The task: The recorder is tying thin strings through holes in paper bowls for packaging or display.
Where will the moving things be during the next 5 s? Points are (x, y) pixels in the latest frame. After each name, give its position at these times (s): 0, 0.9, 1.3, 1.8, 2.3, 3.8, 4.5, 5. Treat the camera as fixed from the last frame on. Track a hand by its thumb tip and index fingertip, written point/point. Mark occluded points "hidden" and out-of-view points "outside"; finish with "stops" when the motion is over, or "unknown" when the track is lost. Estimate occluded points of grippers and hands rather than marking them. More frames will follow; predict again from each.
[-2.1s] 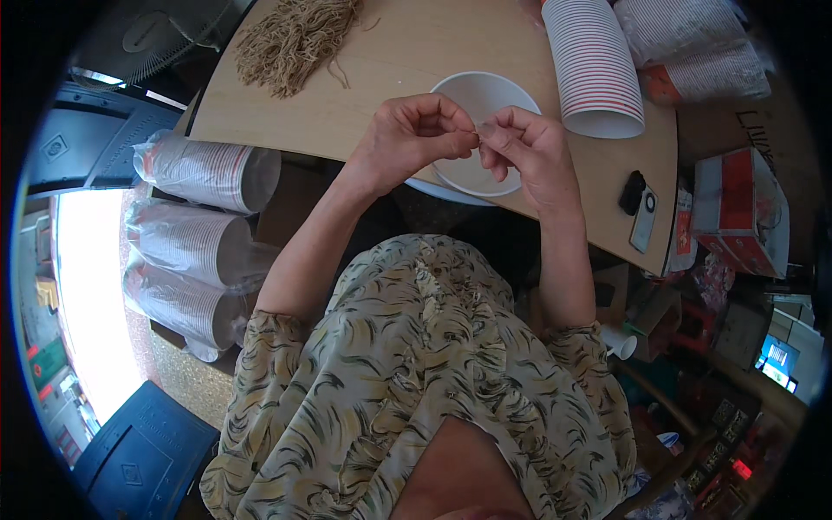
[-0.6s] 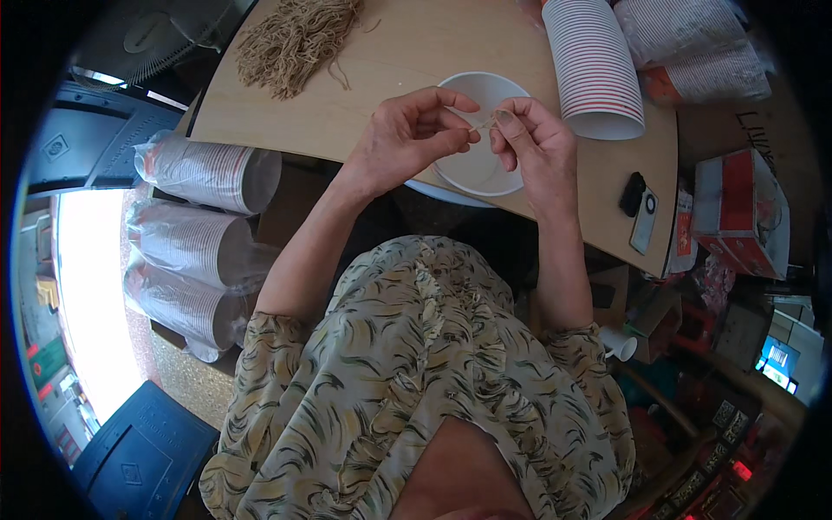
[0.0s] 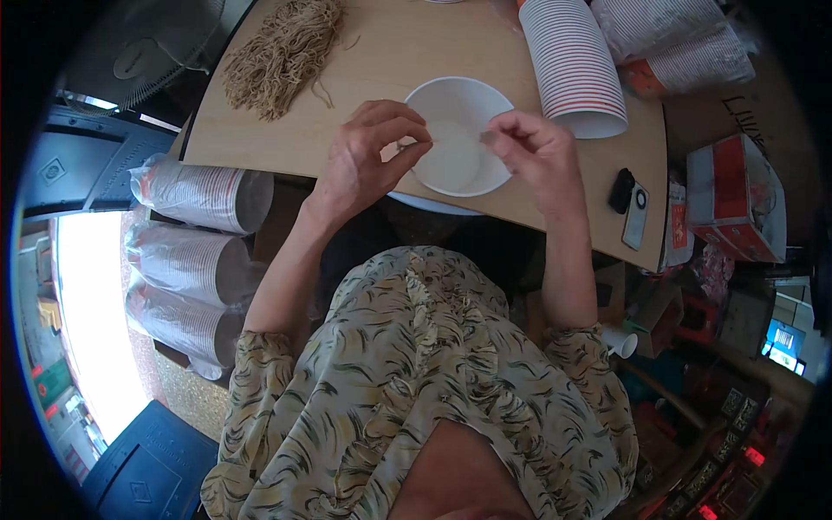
orange paper bowl with white inside: (458, 136) (440, 154) (466, 119) outside outside outside stops
orange paper bowl with white inside: hidden hidden hidden hidden hidden (586, 121) (569, 178) (477, 149)
thin tan string: (455, 139) (397, 233) (397, 149) hidden hidden hidden hidden hidden
left hand: (423, 147)/(423, 137) (402, 103)/(410, 95) (397, 70)/(410, 58) outside outside (591, 105)/(603, 88) (522, 76)/(522, 73) (419, 124)/(436, 118)
right hand: (487, 138)/(485, 137) (513, 211)/(505, 151) (556, 116)/(497, 102) outside outside (601, 105)/(587, 95) (543, 210)/(550, 203) (476, 206)/(555, 151)

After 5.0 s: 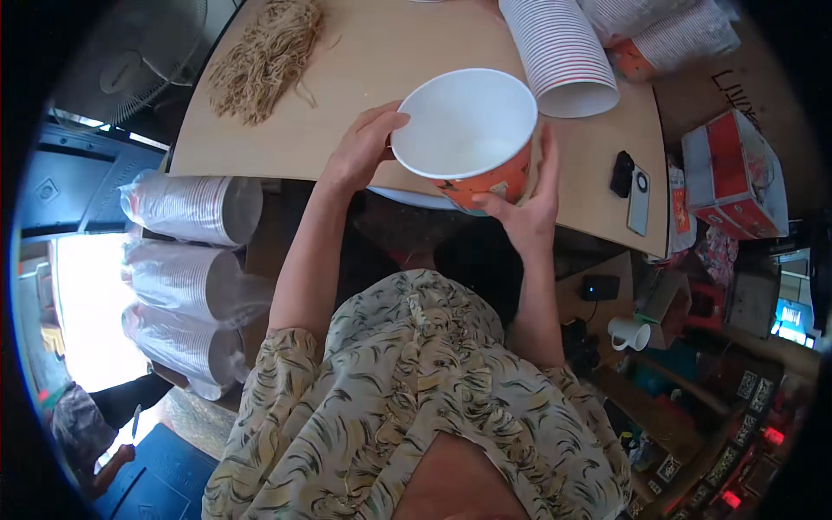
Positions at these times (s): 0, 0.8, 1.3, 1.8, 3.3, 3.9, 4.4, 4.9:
orange paper bowl with white inside: (468, 136) (448, 127) (448, 150) (446, 153) (431, 95) stops
thin tan string: hidden hidden hidden hidden hidden (306, 85) (406, 208) (449, 221)
left hand: (404, 112)/(422, 107) (400, 103)/(412, 91) (422, 112)/(429, 102) (431, 108)/(433, 100) (376, 187)/(382, 186) (313, 102)/(305, 103) (416, 243)/(412, 232) (441, 261)/(450, 246)
right hand: (471, 192)/(551, 128) (468, 187)/(513, 115) (476, 193)/(509, 124) (473, 207)/(506, 125) (440, 162)/(490, 105) (475, 164)/(477, 139) (428, 208)/(414, 186) (447, 257)/(451, 249)

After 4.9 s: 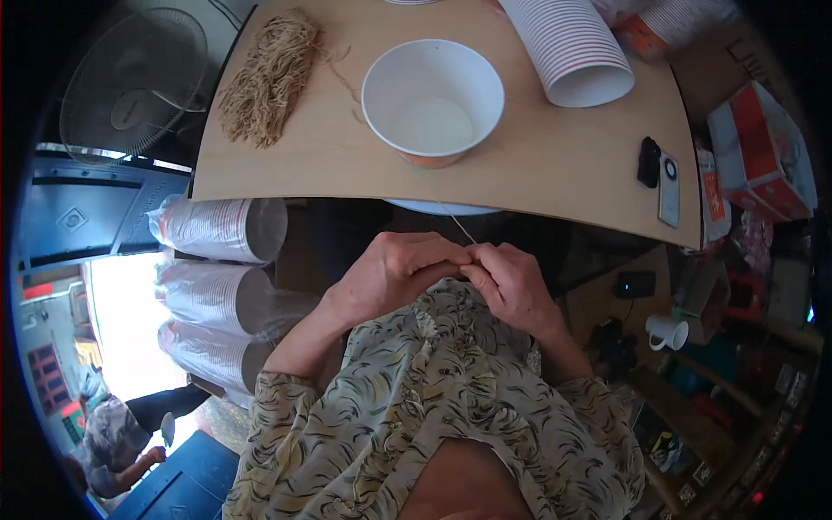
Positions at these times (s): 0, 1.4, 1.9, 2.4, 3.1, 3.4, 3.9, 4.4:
orange paper bowl with white inside: (433, 103) (432, 96) (442, 101) (437, 100) (434, 62) (417, 91) (413, 121) (412, 112)
thin tan string: (463, 230) (465, 133) (471, 140) (503, 147) (491, 68) (497, 102) (507, 142) (532, 134)
left hand: (456, 273)/(464, 257) (433, 123)/(434, 112) (447, 142)/(450, 132) (466, 151)/(475, 136) (483, 90)/(468, 88) (456, 124)/(450, 126) (489, 121)/(505, 92) (497, 122)/(502, 128)
right hand: (464, 268)/(468, 259) (464, 141)/(469, 141) (471, 143)/(470, 143) (508, 142)/(508, 126) (501, 57)/(505, 56) (512, 95)/(513, 94) (510, 143)/(507, 140) (530, 127)/(523, 128)

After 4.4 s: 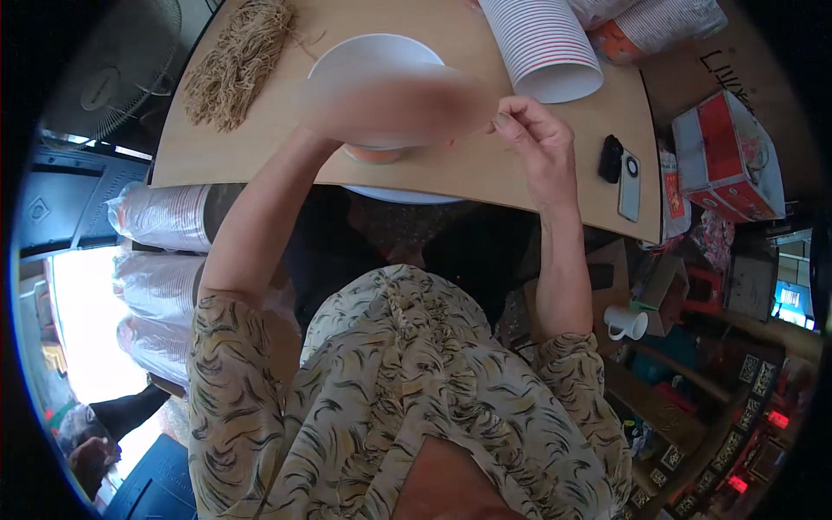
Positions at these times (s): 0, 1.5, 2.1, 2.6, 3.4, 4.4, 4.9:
thin tan string: (498, 122) (441, 143) (468, 123) (482, 120) (487, 131) stops
left hand: (464, 109)/(467, 116) (424, 130)/(425, 126) (428, 82)/(437, 81) (469, 111)/(476, 107) (482, 120)/(479, 144) (458, 138)/(463, 127) (454, 136)/(456, 131)
right hand: (497, 115)/(489, 117) (443, 144)/(449, 107) (480, 134)/(488, 107) (474, 132)/(494, 117) (508, 130)/(503, 126) (491, 130)/(483, 124) (498, 128)/(492, 123)

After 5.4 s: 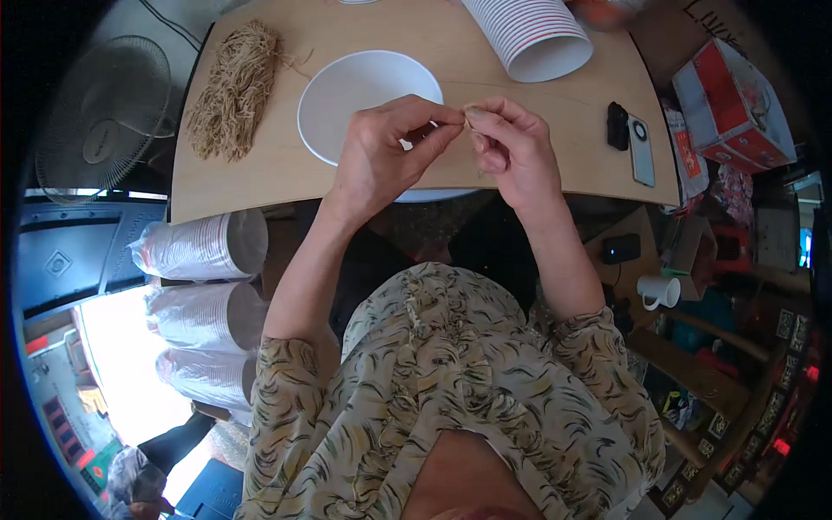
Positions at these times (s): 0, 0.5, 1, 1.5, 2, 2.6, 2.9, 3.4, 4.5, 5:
thin tan string: (468, 120) (468, 121) (463, 123) (466, 111) (464, 132) (464, 129) (465, 122) (469, 119) (481, 145) (469, 132)
left hand: (454, 133)/(457, 121) (453, 135)/(455, 123) (449, 131)/(451, 121) (446, 117)/(446, 113) (449, 117)/(454, 110) (451, 123)/(449, 116) (454, 131)/(453, 119) (451, 125)/(454, 120) (454, 132)/(455, 121) (455, 134)/(453, 124)
right hand: (477, 114)/(470, 111) (480, 113)/(468, 107) (473, 116)/(462, 118) (482, 112)/(480, 105) (463, 129)/(466, 119) (465, 127)/(469, 123) (470, 120)/(469, 122) (485, 117)/(471, 120) (467, 124)/(466, 124) (475, 116)/(466, 115)

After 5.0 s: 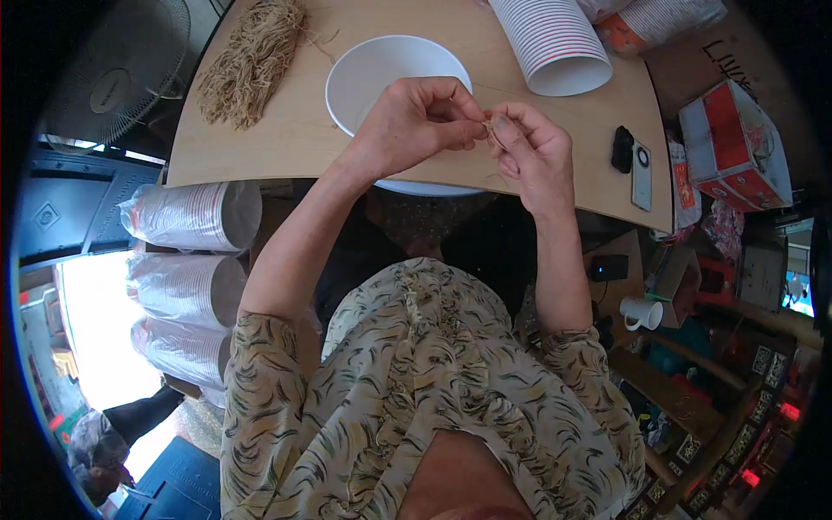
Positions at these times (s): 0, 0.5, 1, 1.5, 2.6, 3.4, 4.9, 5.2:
right hand: (500, 118)/(490, 115) (490, 124)/(486, 127) (494, 128)/(486, 122) (490, 131)/(487, 126) stops

